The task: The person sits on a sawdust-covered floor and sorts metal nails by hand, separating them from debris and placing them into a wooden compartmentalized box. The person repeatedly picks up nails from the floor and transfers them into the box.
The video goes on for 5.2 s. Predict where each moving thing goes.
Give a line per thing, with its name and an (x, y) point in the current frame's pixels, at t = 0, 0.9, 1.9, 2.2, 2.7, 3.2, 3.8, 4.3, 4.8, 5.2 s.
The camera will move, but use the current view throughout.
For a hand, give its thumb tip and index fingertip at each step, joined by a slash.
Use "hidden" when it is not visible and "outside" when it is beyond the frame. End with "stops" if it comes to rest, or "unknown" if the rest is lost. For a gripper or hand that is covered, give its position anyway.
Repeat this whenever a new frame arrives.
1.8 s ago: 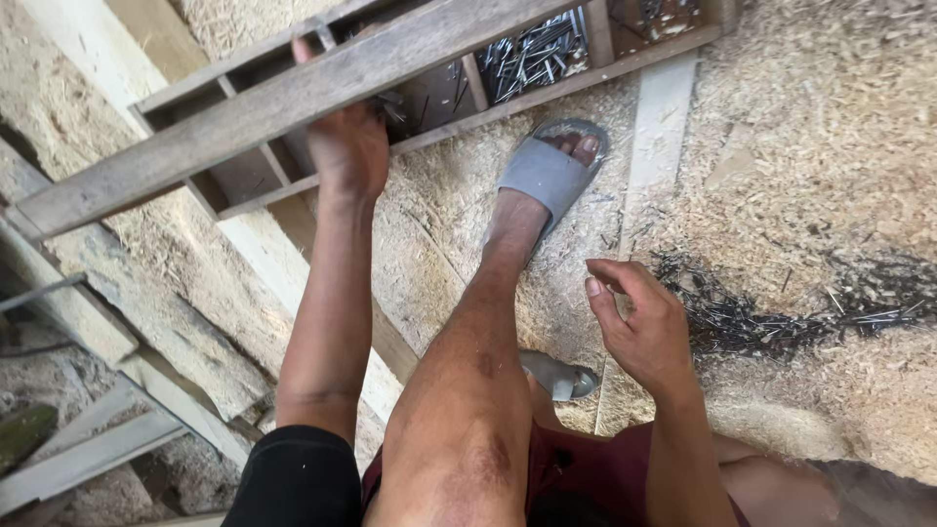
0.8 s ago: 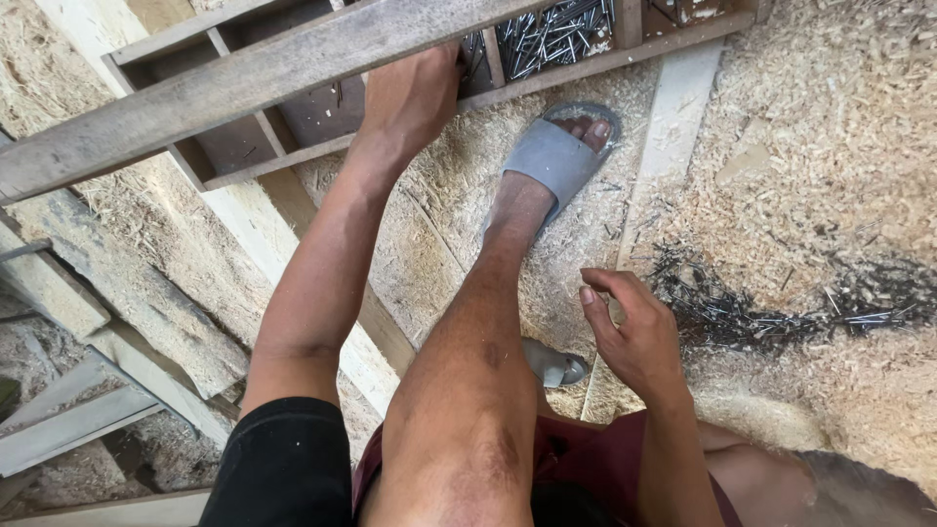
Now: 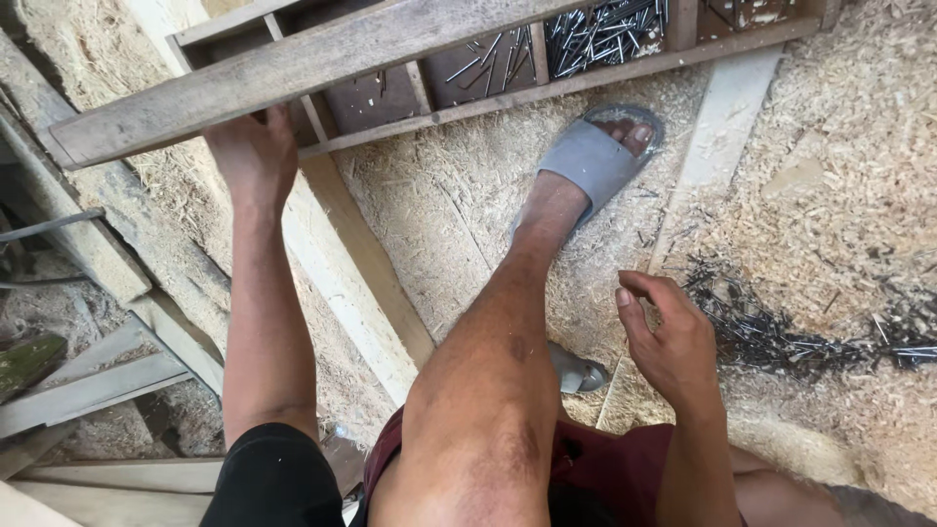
left hand: (280, 92)/(264, 93) (510, 123)/(451, 21) (586, 134)/(592, 126) outside (435, 8)/(436, 8) (391, 38)/(384, 41) (321, 75)/(321, 106) (497, 10)/(491, 6) (401, 3)/(409, 3) (488, 9)/(480, 11)
right hand: (622, 291)/(624, 273) (626, 287)/(629, 268) (807, 370)/(816, 362) (722, 326)/(733, 310) (713, 318)/(723, 304) (711, 319)/(721, 305) (681, 322)/(689, 307) stops

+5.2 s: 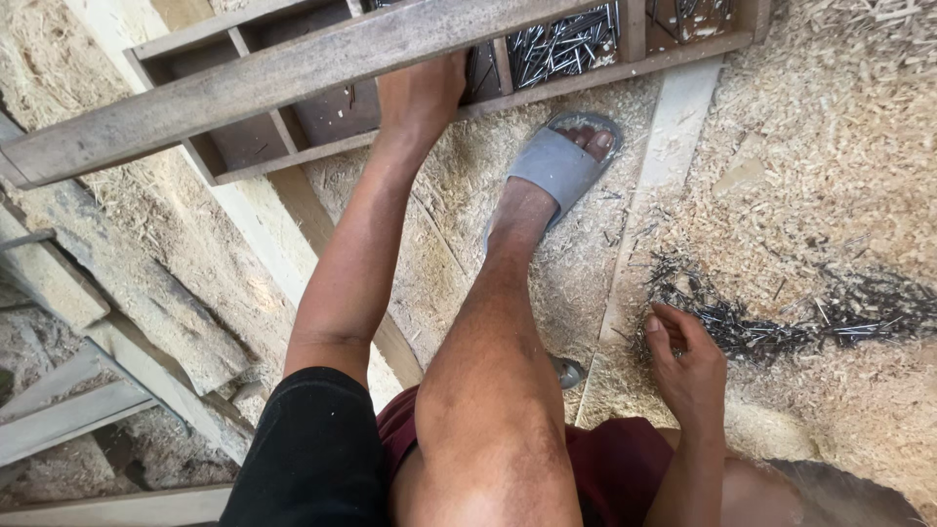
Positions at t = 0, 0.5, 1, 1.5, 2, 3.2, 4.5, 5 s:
bunch of steel nails: hidden hidden hidden hidden hidden (863, 422) (828, 370) (791, 361)
left hand: (462, 38)/(454, 39) (468, 61)/(455, 73) (446, 82)/(446, 85) (342, 82)/(335, 110) (499, 125)/(493, 122) (898, 426)/(876, 411) (848, 362)/(839, 364) (838, 336)/(823, 372)
right hand: (650, 323)/(654, 310) (650, 324)/(655, 310) (648, 320)/(654, 306) (650, 325)/(657, 312) (742, 353)/(748, 344) (836, 428)/(828, 419) (839, 375)/(837, 377) (831, 382)/(832, 383)

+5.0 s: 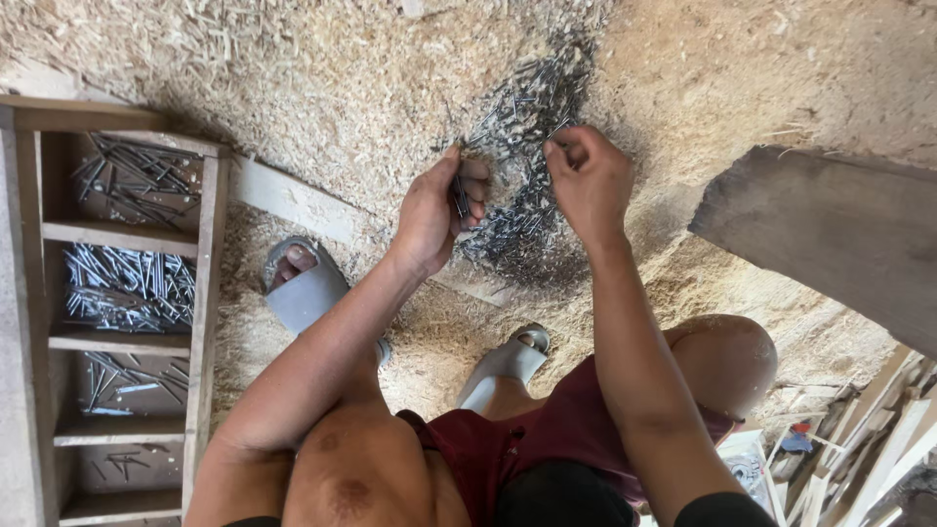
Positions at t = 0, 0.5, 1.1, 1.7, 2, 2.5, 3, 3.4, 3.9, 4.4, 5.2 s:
bunch of steel nails: (460, 198) (458, 200) (455, 202) (466, 205) (462, 212) (466, 214) (465, 216) (472, 217) (468, 224) (460, 212) (435, 207)
left hand: (452, 151)/(489, 175) (447, 152)/(482, 169) (445, 155)/(480, 169) (456, 161)/(498, 173) (465, 171)/(494, 189) (470, 175)/(494, 194) (471, 178)/(495, 197) (470, 178)/(509, 187) (465, 178)/(496, 200) (461, 172)/(478, 200) (429, 170)/(454, 194)
right hand: (550, 149)/(554, 147) (559, 147)/(563, 146) (555, 146)/(558, 151) (534, 187)/(532, 196) (565, 158)/(563, 160) (591, 144)/(587, 145) (577, 149)/(575, 151) (565, 183)/(560, 184) (503, 219)/(506, 208) (559, 142)/(566, 132) (590, 138)/(575, 112)

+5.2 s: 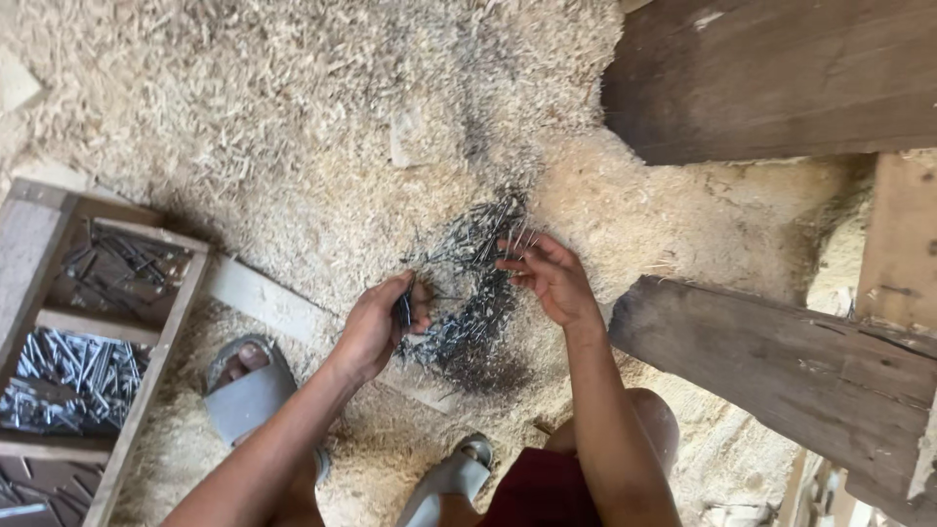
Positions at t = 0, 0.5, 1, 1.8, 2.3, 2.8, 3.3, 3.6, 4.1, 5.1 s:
bunch of steel nails: (404, 307) (412, 301) (371, 293) (367, 320) (369, 314) (365, 319) (367, 332) (416, 352) (387, 357) (335, 323)
left hand: (400, 277)/(421, 297) (403, 272)/(433, 285) (377, 269)/(393, 286) (360, 287)/(388, 289) (363, 289)/(398, 291) (372, 284)/(393, 294) (381, 292)/(404, 309) (437, 323)/(448, 336) (410, 368)/(433, 351) (342, 296)/(358, 303)
right hand: (529, 255)/(517, 235) (492, 275)/(486, 266) (458, 268)/(455, 259) (466, 282)/(467, 267) (449, 300)/(456, 300) (426, 283)/(428, 272) (482, 279)/(479, 276) (462, 317)/(459, 310) (435, 274)/(441, 263) (443, 268)/(454, 251)

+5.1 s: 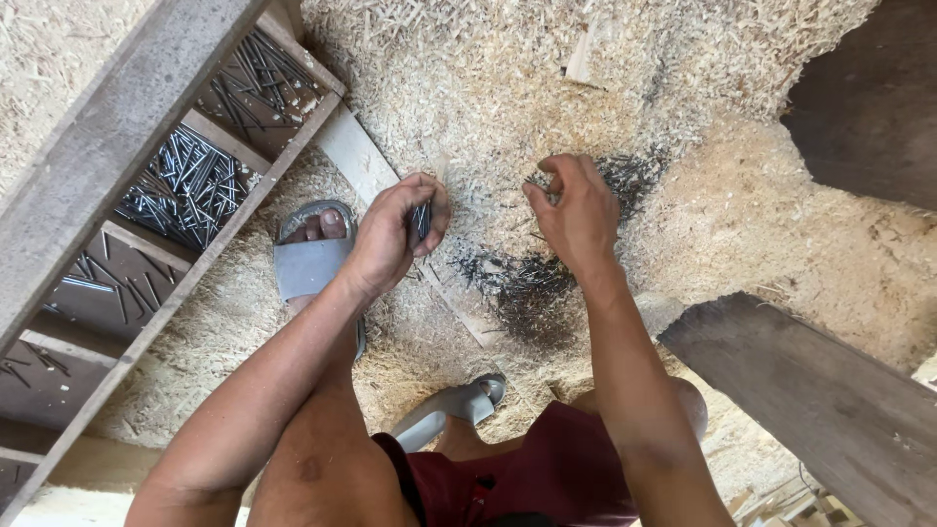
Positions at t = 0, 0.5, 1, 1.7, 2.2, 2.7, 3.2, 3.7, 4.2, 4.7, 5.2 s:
bunch of steel nails: (420, 221) (432, 230) (519, 275) (479, 240) (122, 287) (148, 276) stops
thin dark nail: hidden hidden hidden hidden hidden (550, 212) (524, 203) (545, 213) (536, 220) hidden hidden
left hand: (421, 191)/(437, 203) (443, 203)/(470, 208) (557, 292)/(550, 301) (485, 199)/(515, 220) (69, 262)/(145, 265) (341, 229)/(328, 231) (504, 199)/(504, 193) (482, 189)/(475, 179) (509, 201)/(503, 203) (437, 191)/(448, 184) (457, 245)/(457, 242)
right hand: (528, 189)/(545, 173) (580, 192)/(580, 192) (592, 247)/(578, 240) (524, 257)/(531, 247) (567, 211)/(565, 203) (548, 219)/(555, 221) (531, 212)/(535, 214) (545, 219)/(551, 213) (562, 233)/(566, 224) (551, 222)/(558, 220) (533, 254)/(531, 258)

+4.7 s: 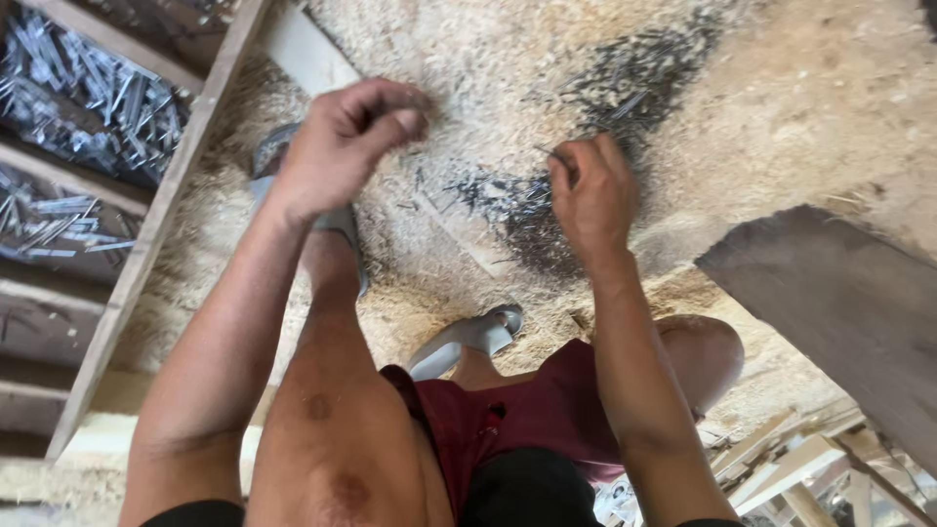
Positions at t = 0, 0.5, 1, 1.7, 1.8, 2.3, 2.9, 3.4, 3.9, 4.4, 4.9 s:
small bunch of steel nails: hidden hidden (321, 180) (298, 194) (317, 214) (420, 198) (538, 181) (520, 173) (519, 164) (508, 159) (510, 166)
shiny steel nail: hidden hidden hidden hidden hidden hidden hidden (607, 110) (631, 125) hidden hidden
shiny steel nail: hidden hidden hidden hidden hidden hidden hidden hidden hidden (652, 110) (678, 123)
left hand: (411, 119)/(426, 110) (439, 187)/(440, 183) (312, 127)/(339, 153) (290, 154)/(325, 164) (314, 165)/(345, 174) (424, 164)/(445, 175) (583, 145)/(571, 177) (543, 128)/(557, 157) (540, 122)/(568, 128) (524, 108)/(552, 145) (531, 117)/(565, 134)
right hand: (552, 161)/(560, 158) (529, 199)/(527, 203) (493, 217)/(492, 200) (534, 180)/(537, 179) (572, 150)/(579, 148) (588, 135)/(596, 141) (579, 180)/(574, 182) (613, 129)/(616, 125) (650, 133)/(653, 133) (648, 122)/(648, 124) (657, 136)/(658, 143)

